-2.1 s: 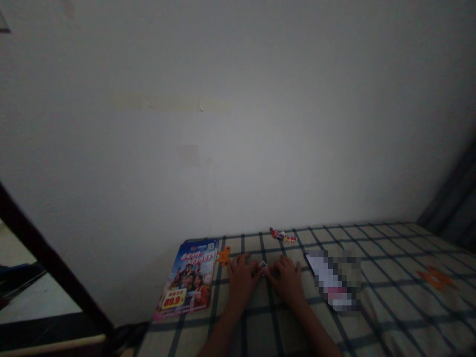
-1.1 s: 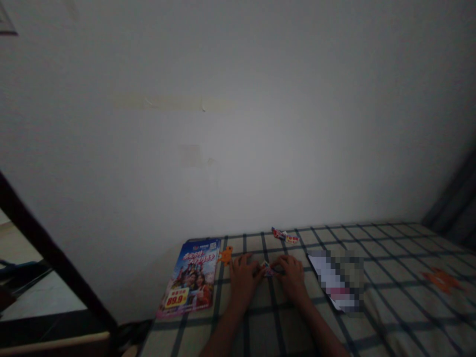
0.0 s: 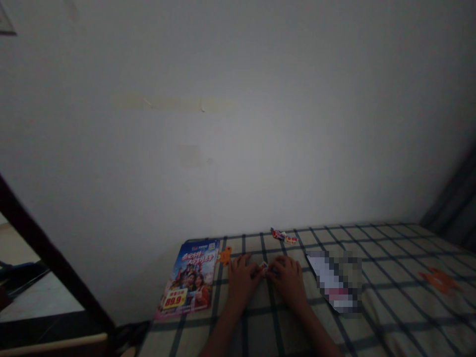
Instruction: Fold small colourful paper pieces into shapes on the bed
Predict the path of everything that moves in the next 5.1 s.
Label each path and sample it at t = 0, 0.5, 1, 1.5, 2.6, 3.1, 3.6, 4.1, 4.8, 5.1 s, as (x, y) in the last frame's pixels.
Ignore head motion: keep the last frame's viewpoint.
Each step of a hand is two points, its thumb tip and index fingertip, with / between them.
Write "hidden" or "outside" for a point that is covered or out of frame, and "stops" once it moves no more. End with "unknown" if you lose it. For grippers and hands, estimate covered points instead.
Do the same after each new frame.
left hand: (263, 269)/(260, 271) (262, 271)/(259, 269) (258, 274)/(259, 271) (252, 275)/(258, 270) (264, 273)/(258, 271) (253, 277)/(257, 268) (252, 277)/(257, 268) (264, 273)/(257, 270) (261, 274)/(259, 270) (257, 277)/(259, 270)
right hand: (269, 272)/(271, 269) (270, 272)/(270, 269) (271, 272)/(270, 269) (271, 272)/(270, 269) (271, 273)/(270, 270) (277, 273)/(270, 268) (280, 275)/(270, 270) (269, 274)/(271, 271) (272, 274)/(271, 272) (275, 272)/(271, 271)

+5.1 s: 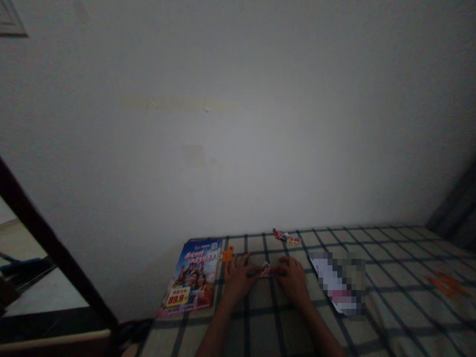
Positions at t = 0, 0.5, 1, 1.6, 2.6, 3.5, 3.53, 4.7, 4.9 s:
left hand: (258, 277)/(260, 270) (257, 278)/(260, 268) (255, 278)/(259, 267) (259, 276)/(264, 264) (263, 270)/(264, 262) (270, 275)/(272, 272) (270, 276)/(272, 272) (265, 277)/(269, 265) (262, 277)/(268, 265)

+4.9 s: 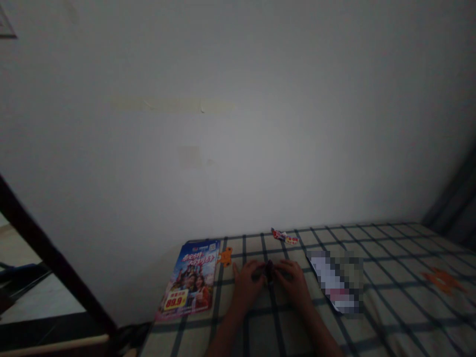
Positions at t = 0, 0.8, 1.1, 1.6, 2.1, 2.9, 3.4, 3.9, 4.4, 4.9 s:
left hand: (262, 277)/(267, 265) (257, 278)/(264, 272) (261, 278)/(264, 274) (263, 279)/(264, 276) (263, 280)/(264, 274) stops

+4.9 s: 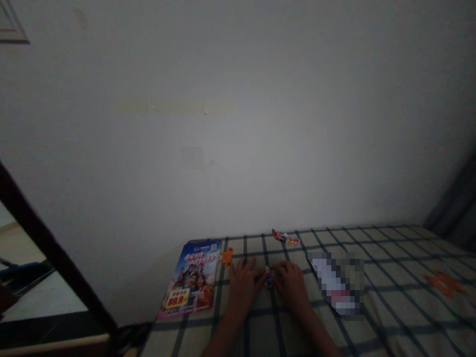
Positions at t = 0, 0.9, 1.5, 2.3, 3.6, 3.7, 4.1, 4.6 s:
right hand: (276, 276)/(272, 269) (277, 277)/(271, 271) (275, 285)/(271, 272) (275, 287)/(271, 283) (275, 285)/(269, 276) (275, 285)/(268, 275) (278, 277)/(273, 273) (278, 279)/(271, 270)

